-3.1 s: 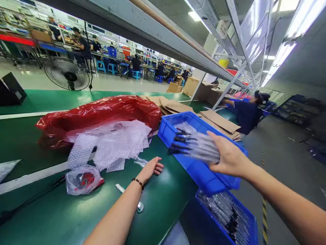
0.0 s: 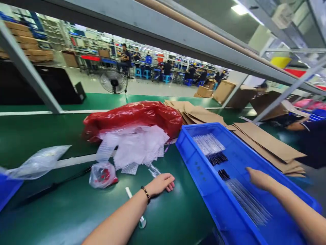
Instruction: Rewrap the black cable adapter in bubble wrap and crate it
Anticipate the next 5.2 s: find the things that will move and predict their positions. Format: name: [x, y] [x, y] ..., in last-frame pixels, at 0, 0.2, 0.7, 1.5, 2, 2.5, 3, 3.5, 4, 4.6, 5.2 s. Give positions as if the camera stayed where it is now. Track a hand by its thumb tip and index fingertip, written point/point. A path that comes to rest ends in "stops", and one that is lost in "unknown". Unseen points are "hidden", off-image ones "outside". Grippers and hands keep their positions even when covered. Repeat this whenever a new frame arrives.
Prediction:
black cable adapter: [56, 185] [56, 185] [56, 185] [56, 185] [56, 185] [56, 185] [61, 186] [65, 182] [118, 191] [117, 194] [122, 205]
green utility knife: [135, 207] [135, 207] [135, 207] [135, 207] [135, 207] [135, 207] [135, 207] [135, 207] [130, 203] [125, 198] [144, 182]
left hand: [176, 177]/[175, 182] [177, 184]/[176, 186] [139, 216]/[139, 221] [117, 197]/[117, 203] [117, 198]/[117, 204] [117, 200]/[117, 205] [112, 230]/[116, 234] [112, 224]/[118, 222] [109, 201]/[114, 195] [114, 209]/[120, 187] [119, 217]/[123, 196]

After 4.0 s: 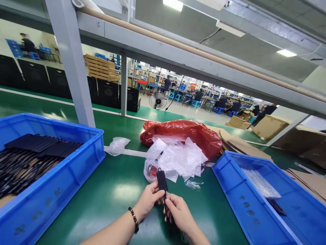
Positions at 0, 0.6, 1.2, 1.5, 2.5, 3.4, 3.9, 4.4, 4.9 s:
black cable adapter: [164, 189] [160, 192] [165, 204] [167, 209] [168, 210] [168, 209] [167, 205] [165, 200] [165, 200]
green utility knife: [173, 208] [168, 198] [184, 191] [183, 194] hidden hidden [214, 198] [201, 184] [204, 184]
bubble wrap pouch: hidden hidden hidden hidden hidden hidden [185, 167] [184, 165] [185, 182]
left hand: [167, 191]/[165, 189] [168, 201]/[167, 185] [171, 210]/[170, 194] [170, 214]/[173, 197] [170, 216]/[173, 201] [170, 215]/[172, 201] [171, 210]/[170, 197] [168, 206]/[169, 193] [169, 206]/[171, 191]
right hand: [164, 197]/[164, 205] [165, 203]/[170, 212] [180, 190]/[180, 191] [180, 189]/[178, 194] [176, 189]/[182, 201] [178, 190]/[184, 202] [191, 178]/[195, 178] [180, 173]/[180, 163] [198, 178]/[194, 176]

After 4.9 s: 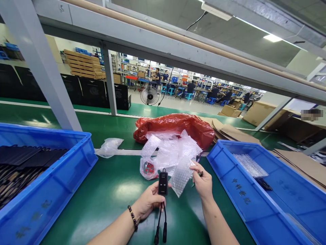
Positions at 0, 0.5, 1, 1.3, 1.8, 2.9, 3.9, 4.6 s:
black cable adapter: [162, 195] [164, 197] [163, 193] [163, 193] [166, 204] [167, 200] [170, 190] [163, 205]
green utility knife: [199, 174] [191, 187] [185, 197] [191, 184] [194, 193] [188, 191] [189, 195] [187, 200]
bubble wrap pouch: [181, 175] [182, 178] [176, 173] [178, 173] [194, 162] [182, 175] [178, 176] [170, 198]
left hand: [166, 200]/[168, 186] [167, 204]/[170, 190] [167, 197]/[168, 186] [167, 199]/[169, 187] [168, 209]/[172, 199] [170, 203]/[171, 184] [172, 200]/[171, 189] [172, 203]/[175, 197]
right hand: [193, 170]/[190, 169] [194, 173]/[192, 170] [177, 178]/[173, 177] [190, 178]/[185, 166] [192, 168]/[192, 173] [184, 172]/[188, 185] [177, 180]/[181, 188] [175, 183]/[173, 192]

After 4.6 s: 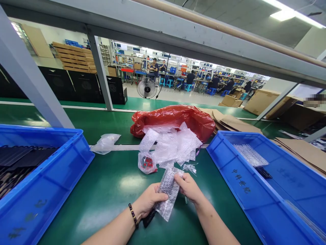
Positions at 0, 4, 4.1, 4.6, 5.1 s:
green utility knife: [185, 193] [197, 196] [197, 196] [197, 196] [208, 193]
left hand: [170, 197]/[173, 190] [167, 199]/[176, 199] [168, 202]/[176, 200] [166, 213]/[172, 209] [166, 211]/[172, 208]
right hand: [173, 177]/[172, 185] [310, 186]/[302, 176] [305, 174]/[296, 163] [199, 198]/[197, 189] [197, 181]/[195, 177]

